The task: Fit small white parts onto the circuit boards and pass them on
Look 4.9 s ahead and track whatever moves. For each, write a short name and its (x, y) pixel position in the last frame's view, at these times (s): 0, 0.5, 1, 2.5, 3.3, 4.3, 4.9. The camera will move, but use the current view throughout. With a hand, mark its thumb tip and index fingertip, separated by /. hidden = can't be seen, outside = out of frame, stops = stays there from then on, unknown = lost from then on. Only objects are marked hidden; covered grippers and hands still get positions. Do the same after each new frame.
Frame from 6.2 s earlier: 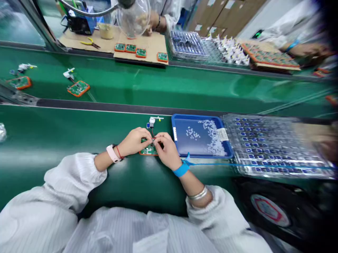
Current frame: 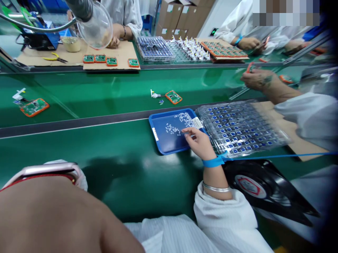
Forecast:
green circuit board in orange case: (173, 97) (173, 97) (173, 97) (116, 107) (130, 151) stops
right hand: (186, 135)/(182, 132) (184, 135)/(181, 133) (182, 135)/(178, 133) (181, 131)/(181, 134) (135, 142)/(135, 146) (181, 132)/(182, 134) (159, 138)/(158, 141)

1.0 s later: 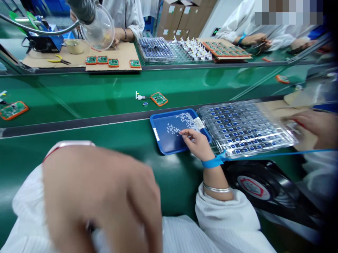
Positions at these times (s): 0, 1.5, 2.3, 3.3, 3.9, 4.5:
green circuit board in orange case: (159, 100) (118, 108) (129, 151) (131, 148) (129, 150) (130, 152)
left hand: (115, 234)/(146, 207) (123, 115)/(114, 102) (133, 144)/(134, 144) stops
right hand: (183, 136)/(180, 134) (183, 132)/(182, 134) (136, 142)/(136, 146) (182, 132)/(183, 135) (160, 138)/(159, 141) (137, 142)/(137, 146)

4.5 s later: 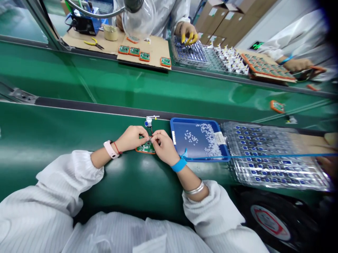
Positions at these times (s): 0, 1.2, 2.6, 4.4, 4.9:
green circuit board in orange case: (146, 148) (138, 90) (32, 60) stops
left hand: (149, 139)/(149, 142) (130, 96)/(122, 85) (125, 93)/(121, 89) unknown
right hand: (153, 140)/(152, 144) (206, 150)/(204, 148) (210, 142)/(205, 132) (210, 141)/(205, 132) (207, 141)/(200, 131)

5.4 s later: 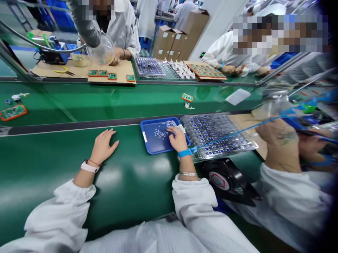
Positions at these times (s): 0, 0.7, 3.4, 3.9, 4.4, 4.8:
green circuit board in orange case: hidden hidden (128, 121) (127, 127) (128, 130) (127, 148)
right hand: (172, 136)/(167, 128) (178, 140)/(172, 136) (166, 137)/(164, 133) (168, 135)/(168, 137) (166, 136)/(166, 138) (165, 137)/(165, 139)

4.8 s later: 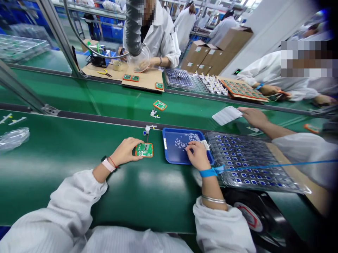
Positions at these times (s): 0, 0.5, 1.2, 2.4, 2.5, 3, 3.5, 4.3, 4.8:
green circuit board in orange case: (144, 150) (144, 156) (145, 153) (144, 154) (144, 153) (154, 122) (127, 105) stops
green circuit board in orange case: (160, 105) (160, 105) (160, 105) (160, 105) (160, 105) (160, 105) (112, 95) (138, 119) (146, 156)
left hand: (143, 158)/(145, 143) (147, 149)/(147, 151) (145, 148)/(146, 146) (146, 148)/(147, 150) (146, 147)/(145, 149) (152, 129)/(149, 116) (127, 100)/(122, 100) (132, 114)/(132, 111) (148, 152)/(149, 152)
right hand: (186, 148)/(186, 150) (149, 149)/(148, 152) (185, 147)/(184, 151) (150, 149)/(149, 153) (149, 150)/(148, 153) (192, 146)/(192, 150) (190, 147)/(190, 149) (190, 147)/(189, 150) (152, 152)/(150, 155)

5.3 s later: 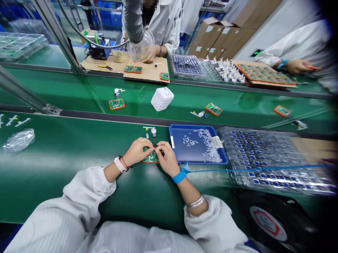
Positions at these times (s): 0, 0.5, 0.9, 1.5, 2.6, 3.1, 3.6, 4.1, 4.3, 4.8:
green circuit board in orange case: (151, 157) (151, 157) (153, 155) (152, 155) (151, 155) (147, 98) (130, 95) stops
green circuit board in orange case: (214, 109) (214, 109) (214, 109) (214, 109) (214, 109) (214, 109) (214, 109) (170, 95) (174, 109) (152, 158)
left hand: (153, 149)/(154, 151) (153, 149)/(154, 152) (155, 164)/(151, 150) (152, 166)/(151, 151) (153, 155)/(153, 146) (144, 106)/(137, 96) (158, 105)/(151, 108) (151, 106)/(149, 109) (147, 118)/(148, 116) (150, 151)/(151, 151)
right hand: (157, 150)/(155, 152) (157, 150)/(156, 153) (196, 142)/(194, 144) (199, 142)/(199, 145) (164, 147)/(160, 150) (198, 140)/(197, 142) (199, 141)/(197, 143) (201, 139)/(199, 141) (201, 138)/(199, 140) (158, 152)/(156, 155)

